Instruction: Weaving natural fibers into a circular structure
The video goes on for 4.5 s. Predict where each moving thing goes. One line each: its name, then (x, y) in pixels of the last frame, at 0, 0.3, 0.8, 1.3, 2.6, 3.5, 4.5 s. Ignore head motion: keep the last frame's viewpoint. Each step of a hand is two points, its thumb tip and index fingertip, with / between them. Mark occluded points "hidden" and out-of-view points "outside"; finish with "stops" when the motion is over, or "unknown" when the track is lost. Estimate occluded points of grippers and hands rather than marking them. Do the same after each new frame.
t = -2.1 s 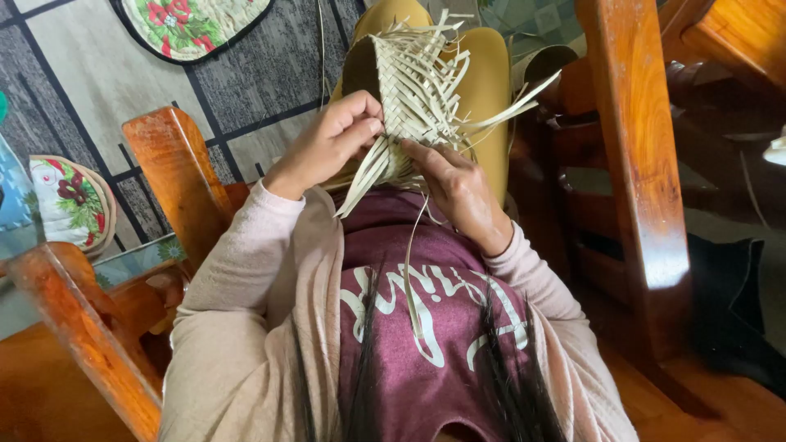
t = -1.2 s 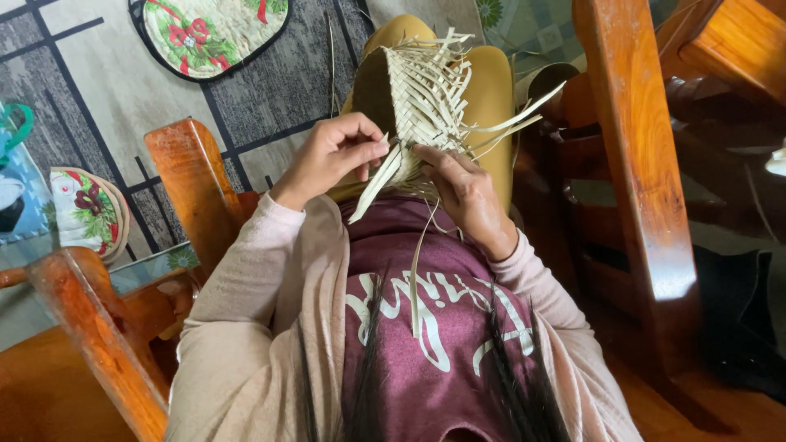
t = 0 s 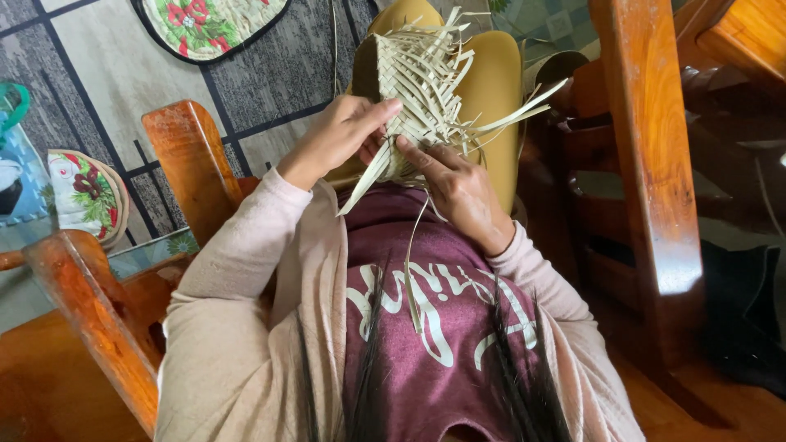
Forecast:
woven palm-leaf basket: (409, 91) (411, 90) (412, 89) (400, 85) (399, 81) (393, 88) (397, 77)
left hand: (385, 110)/(380, 133) (388, 133)/(386, 138) (392, 132)/(372, 122) (376, 110)/(380, 96) (388, 117)/(366, 119) (371, 154)/(364, 133) (391, 123)/(389, 106)
right hand: (423, 163)/(399, 145) (420, 165)/(417, 135) (422, 165)/(411, 140) (421, 173)/(412, 135) (408, 155)/(399, 145) (420, 158)/(416, 160) (446, 154)/(443, 100)

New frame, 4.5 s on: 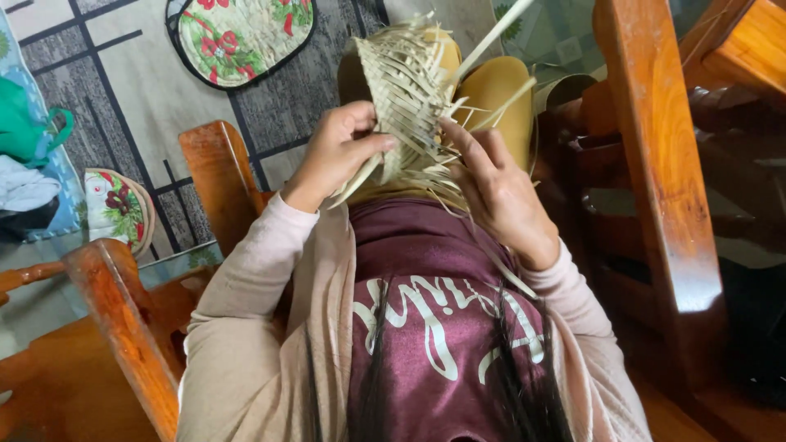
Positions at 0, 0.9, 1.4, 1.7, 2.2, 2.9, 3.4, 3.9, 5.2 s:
woven palm-leaf basket: (404, 97) (411, 104) (402, 99) (408, 105) (414, 105) (410, 121) (408, 121) (413, 111) (406, 112)
left hand: (399, 139)/(397, 124) (402, 146)/(397, 136) (401, 134)/(401, 134) (397, 140)/(396, 146) (400, 141)/(399, 147) (395, 165)/(387, 163) (397, 176)/(379, 170) (378, 138)/(387, 118) (393, 151)/(392, 145)
right hand: (450, 168)/(445, 117) (447, 182)/(414, 162) (431, 176)/(411, 150) (445, 175)/(414, 152) (448, 173)/(419, 153) (447, 182)/(416, 165) (422, 181)/(408, 166) (437, 173)/(421, 150) (425, 171)/(416, 155)

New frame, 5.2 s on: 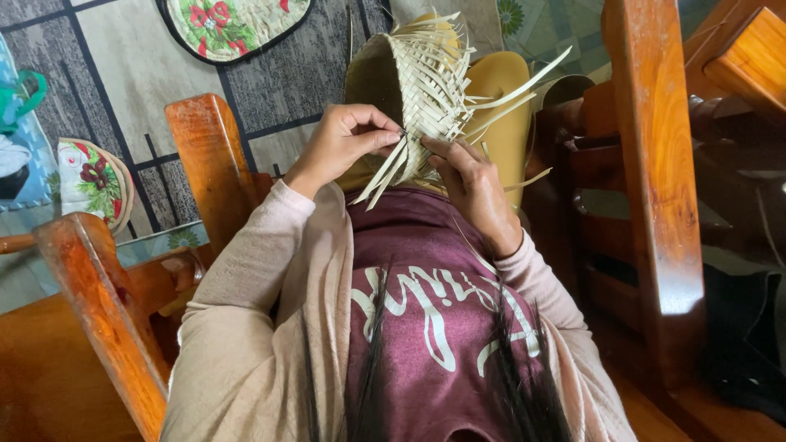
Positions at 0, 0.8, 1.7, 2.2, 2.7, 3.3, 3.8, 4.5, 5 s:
woven palm-leaf basket: (416, 96) (412, 95) (405, 99) (410, 93) (401, 82) (408, 82) stops
left hand: (399, 136)/(399, 130) (395, 130)/(397, 127) (391, 136)/(372, 128) (403, 119)/(395, 123) (391, 89)/(362, 91) (401, 120)/(372, 107) (410, 124)/(378, 110) (409, 126)/(385, 116) (409, 124)/(387, 119)
right hand: (432, 159)/(424, 142) (426, 159)/(417, 144) (439, 168)/(409, 141) (434, 163)/(410, 124) (479, 170)/(454, 131) (453, 173)/(423, 132) (431, 163)/(419, 130) (445, 164)/(425, 134) (456, 166)/(422, 134)

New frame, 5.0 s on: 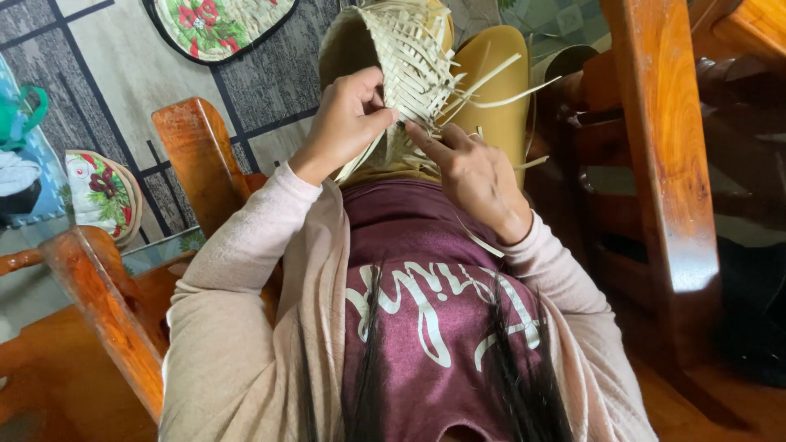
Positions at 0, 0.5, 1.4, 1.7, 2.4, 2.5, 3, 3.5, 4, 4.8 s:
woven palm-leaf basket: (394, 74) (389, 71) (389, 71) (396, 68) (398, 66) (398, 67) (401, 63) (395, 73) (392, 86) (363, 64)
left hand: (396, 114)/(371, 112) (380, 113)/(367, 118) (386, 100)/(394, 104) (380, 141)/(389, 135) (391, 123)/(385, 111) (390, 121)/(386, 114) (399, 114)/(390, 109) (407, 107)/(386, 101) (377, 133)/(359, 139) (356, 93)/(332, 98)
right hand: (447, 154)/(409, 124) (420, 155)/(399, 126) (420, 145)/(407, 121) (425, 139)/(412, 115) (424, 140)/(409, 121) (424, 142)/(410, 122) (427, 143)/(415, 119) (416, 150)/(399, 126) (424, 165)/(394, 143) (437, 163)/(412, 133)

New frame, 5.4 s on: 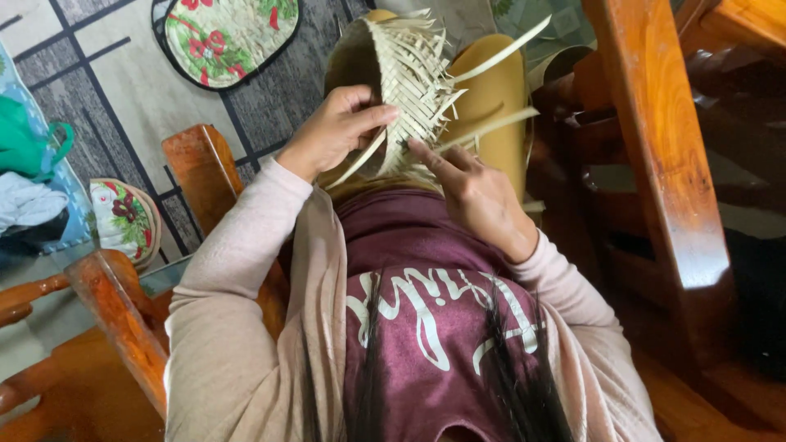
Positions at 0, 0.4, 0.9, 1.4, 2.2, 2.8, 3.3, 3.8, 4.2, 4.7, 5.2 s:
left hand: (393, 115)/(394, 114) (384, 114)/(373, 108) (397, 113)/(387, 109) (392, 118)/(384, 113) (386, 138)/(379, 117) (385, 130)/(383, 124) (386, 122)/(388, 126) (377, 141)/(381, 134) (390, 149)/(393, 146) (384, 142)/(387, 147) (384, 144)/(388, 149)
right hand: (453, 175)/(414, 139) (435, 165)/(401, 138) (444, 170)/(417, 128) (431, 173)/(403, 134) (414, 159)/(397, 132) (410, 162)/(397, 136) (416, 157)/(399, 141) (431, 156)/(397, 140) (417, 156)/(402, 137) (432, 160)/(403, 145) (411, 158)/(395, 143)

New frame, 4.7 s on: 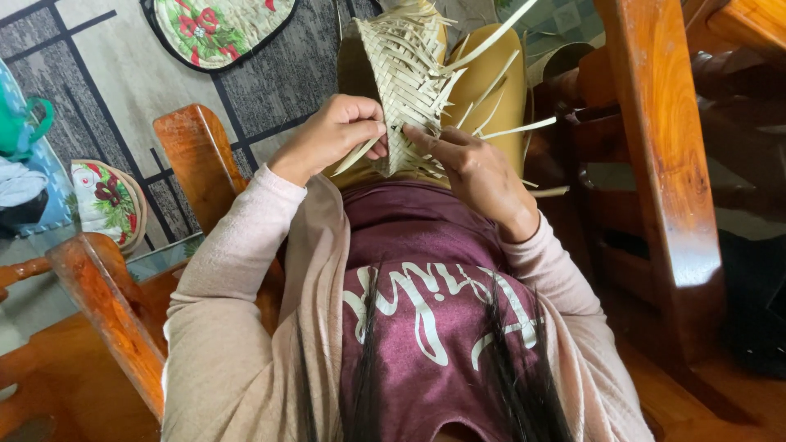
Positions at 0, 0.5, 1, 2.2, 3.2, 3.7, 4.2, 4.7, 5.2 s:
left hand: (385, 131)/(388, 136) (386, 132)/(389, 138) (376, 136)/(387, 117) (390, 130)/(392, 122) (378, 97)/(385, 118) (390, 121)/(387, 121) (381, 128)/(368, 126) (370, 115)/(344, 106) (379, 111)/(360, 115)
right hand: (436, 150)/(406, 134) (413, 148)/(397, 131) (424, 147)/(409, 131) (424, 151)/(414, 136) (424, 149)/(411, 133) (423, 149)/(408, 130) (427, 158)/(393, 131) (431, 188)/(410, 142) (498, 152)/(486, 125)

